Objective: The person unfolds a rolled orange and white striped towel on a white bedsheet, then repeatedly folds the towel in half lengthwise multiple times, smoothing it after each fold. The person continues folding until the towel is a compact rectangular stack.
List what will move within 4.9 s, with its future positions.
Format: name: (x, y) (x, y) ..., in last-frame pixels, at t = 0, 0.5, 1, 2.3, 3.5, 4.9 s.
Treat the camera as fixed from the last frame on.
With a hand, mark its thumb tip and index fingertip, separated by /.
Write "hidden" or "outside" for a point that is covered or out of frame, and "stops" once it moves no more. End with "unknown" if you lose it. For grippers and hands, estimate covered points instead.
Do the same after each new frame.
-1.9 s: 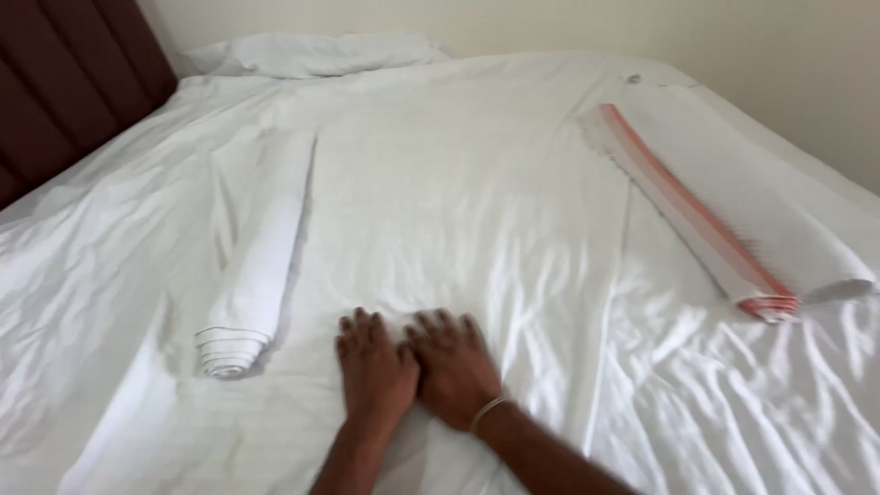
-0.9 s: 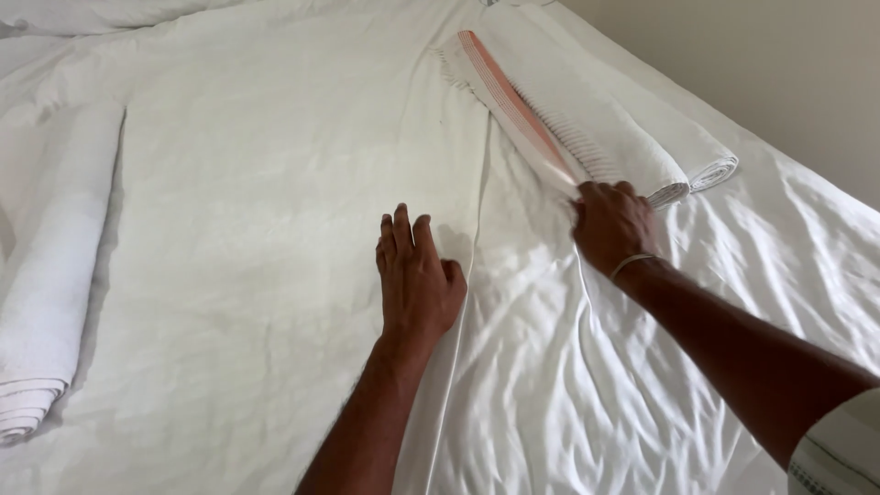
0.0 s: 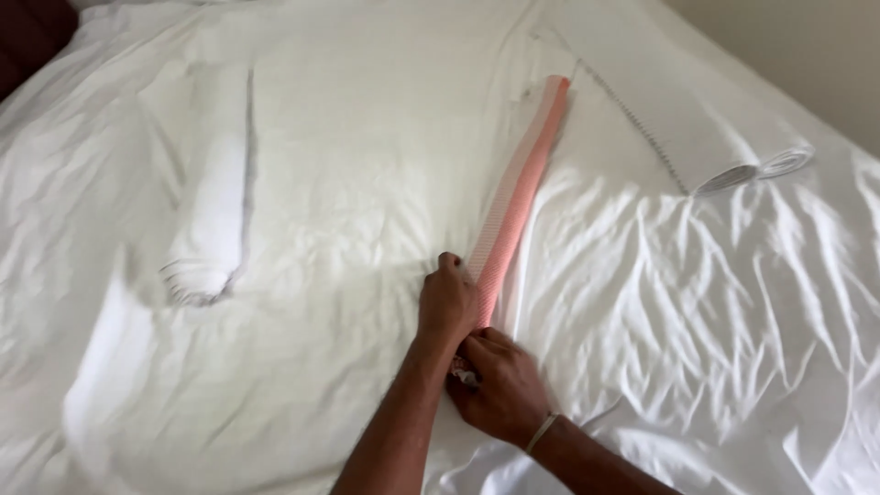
orange and white striped towel: (512, 220) (452, 299) (401, 304) (409, 293) (415, 281) (426, 130)
left hand: (466, 275)/(455, 261) (422, 397)/(397, 353) (261, 404)/(289, 357) (273, 296)/(275, 273) (294, 365)/(273, 298) (153, 252)/(188, 220)
right hand: (453, 374)/(452, 352) (501, 343)/(493, 327) (499, 261)/(464, 202) (568, 227)/(558, 221) (574, 287)/(557, 233) (700, 187)/(652, 171)

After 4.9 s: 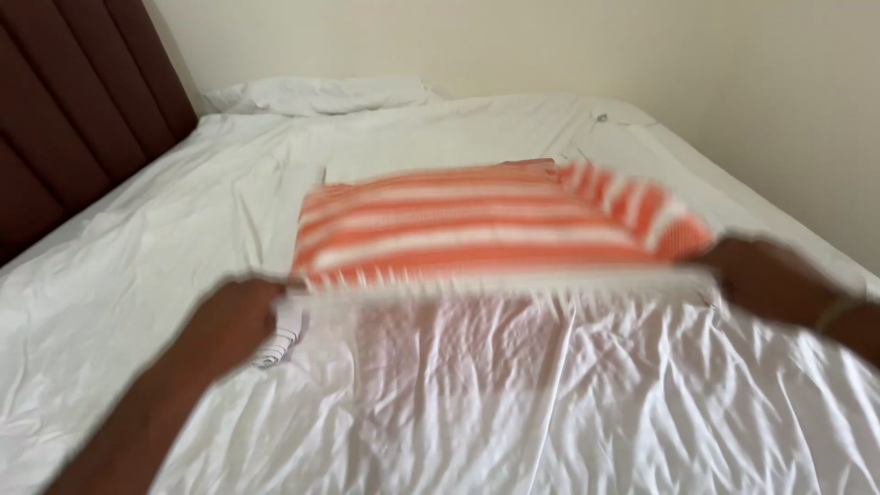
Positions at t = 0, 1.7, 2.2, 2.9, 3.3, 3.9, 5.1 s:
orange and white striped towel: (488, 224) (485, 305) (465, 308) (469, 312) (469, 310) (476, 318) (473, 325)
right hand: (726, 275)/(681, 260) (738, 450)/(731, 417) (754, 421)/(743, 386) (728, 403)/(740, 393) (740, 404)/(746, 395) (754, 401)/(761, 404) (574, 471)/(560, 425)

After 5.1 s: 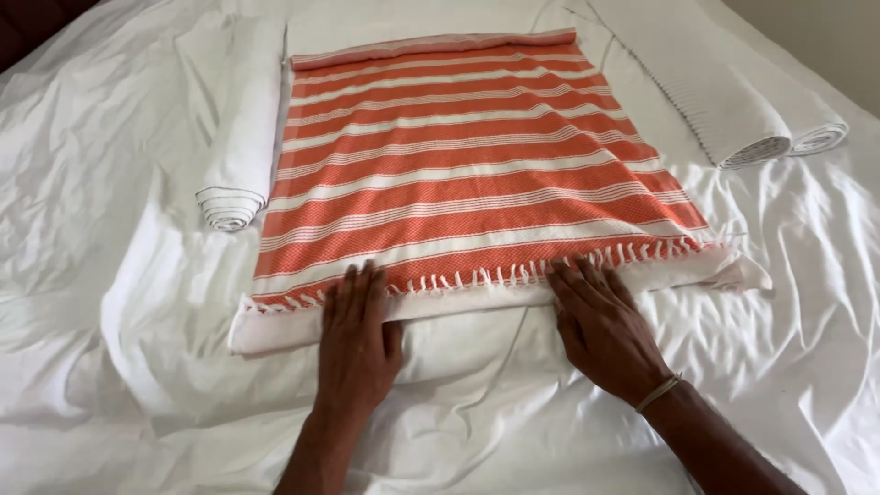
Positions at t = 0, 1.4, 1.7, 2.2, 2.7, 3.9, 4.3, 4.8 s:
left hand: (393, 321)/(386, 275) (381, 324)/(385, 301) (364, 321)/(365, 287) (302, 317)/(295, 295) (281, 306)/(272, 297) (312, 313)/(305, 275) (361, 309)/(346, 271) (370, 314)/(373, 296)
right hand: (559, 312)/(548, 271) (664, 278)/(658, 262) (650, 294)/(636, 267) (703, 268)/(694, 261) (699, 256)/(708, 243) (704, 275)/(704, 234) (644, 283)/(656, 230) (629, 267)/(625, 252)

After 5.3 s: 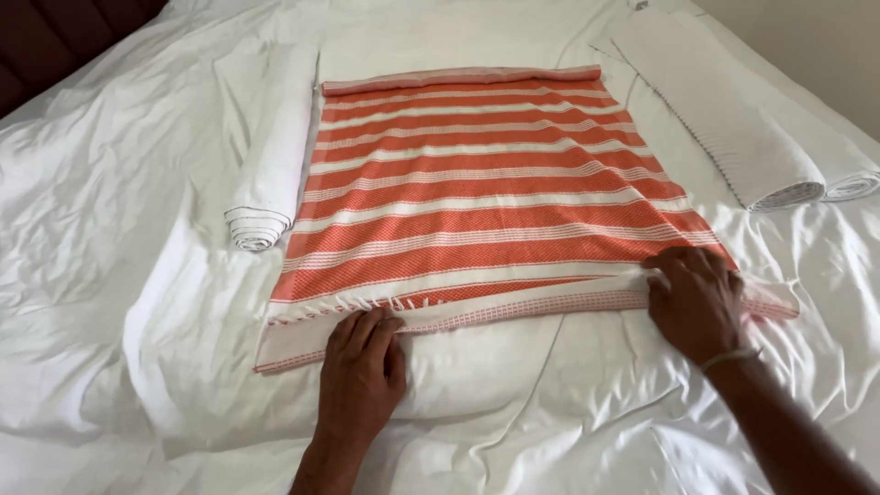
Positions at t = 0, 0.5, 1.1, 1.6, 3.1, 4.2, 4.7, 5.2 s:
orange and white striped towel: (488, 190) (492, 183) (485, 190) (489, 189) (502, 214) (498, 204) (497, 212) (500, 212)
left hand: (394, 343)/(395, 323) (366, 345)/(380, 314) (327, 349)/(339, 311) (292, 340)/(281, 311) (241, 403)/(269, 363) (272, 344)/(268, 332) (295, 341)/(260, 320) (389, 345)/(385, 315)
right hand: (651, 285)/(647, 266) (667, 317)/(654, 285) (739, 309)/(725, 278) (805, 317)/(784, 288) (831, 356)/(807, 323) (810, 308)/(817, 310) (823, 308)/(830, 305) (653, 324)/(644, 300)

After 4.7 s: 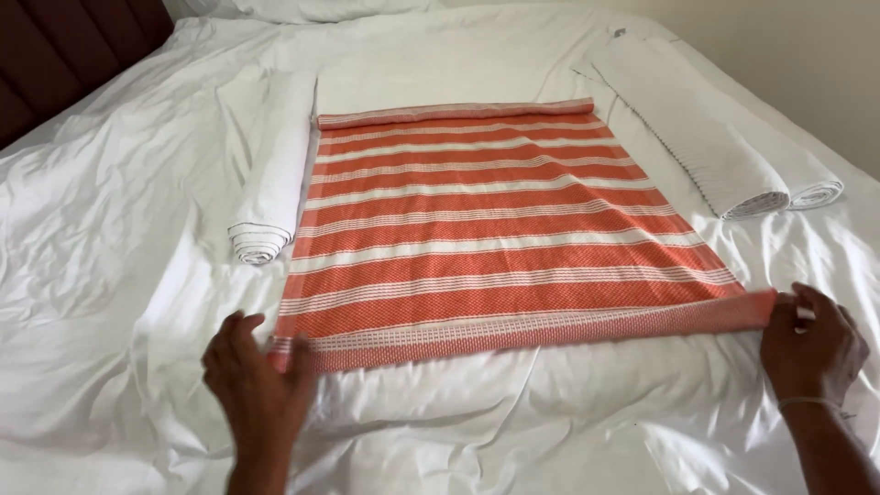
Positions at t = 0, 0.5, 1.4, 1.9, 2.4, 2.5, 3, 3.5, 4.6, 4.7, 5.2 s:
orange and white striped towel: (484, 223) (486, 222) (480, 213) (480, 217) (485, 217) (485, 221) (487, 214) (473, 193) (490, 242) (498, 236) (490, 233)
left hand: (304, 342)/(272, 322) (389, 344)/(385, 316) (474, 371)/(457, 326) (474, 369)/(457, 327) (329, 354)/(292, 318) (309, 358)/(261, 330) (344, 377)/(341, 322) (284, 362)/(295, 315) (283, 418)/(295, 380) (286, 432)/(292, 395) (259, 393)/(254, 389)
right hand: (775, 303)/(781, 300) (625, 320)/(616, 298) (494, 375)/(492, 322) (690, 327)/(700, 283) (693, 328)/(705, 286) (693, 329)/(705, 287) (705, 340)/(689, 304) (761, 242)/(737, 217) unknown

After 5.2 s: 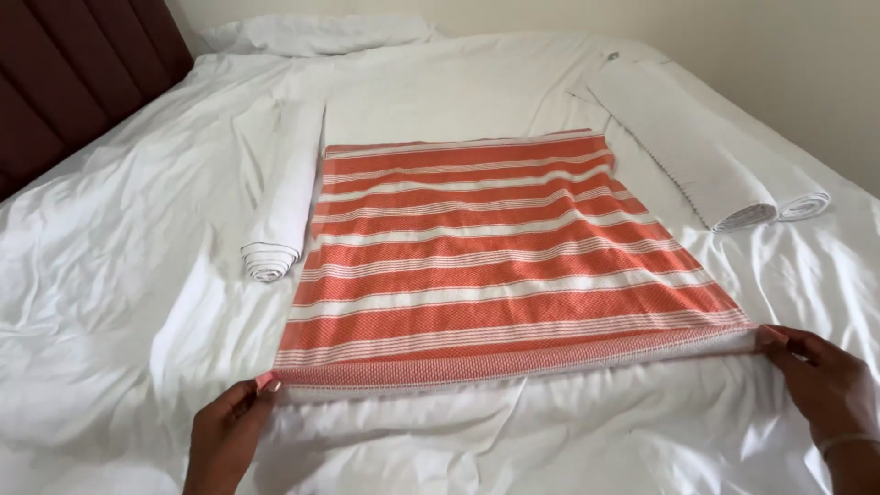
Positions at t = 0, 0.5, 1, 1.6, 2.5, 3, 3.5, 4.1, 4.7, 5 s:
orange and white striped towel: (487, 247) (479, 250) (474, 251) (478, 252) (484, 251) (477, 234) (482, 231) (484, 141) (482, 241) (475, 242)
left hand: (268, 402)/(264, 399) (279, 382)/(268, 383) (440, 394)/(408, 343) (444, 393)/(417, 345) (343, 436)/(331, 359) (337, 380)/(343, 354) (290, 342)/(296, 336) (256, 263)/(282, 229) (266, 410)/(302, 361) (288, 406)/(298, 345)
right hand: (765, 352)/(769, 339) (755, 329)/(786, 321) (480, 406)/(483, 349) (698, 351)/(729, 308) (705, 358)/(688, 318) (676, 286)/(665, 279) (701, 308)/(699, 313) (736, 203)/(714, 185) (739, 359)/(712, 321) (722, 360)/(706, 324)

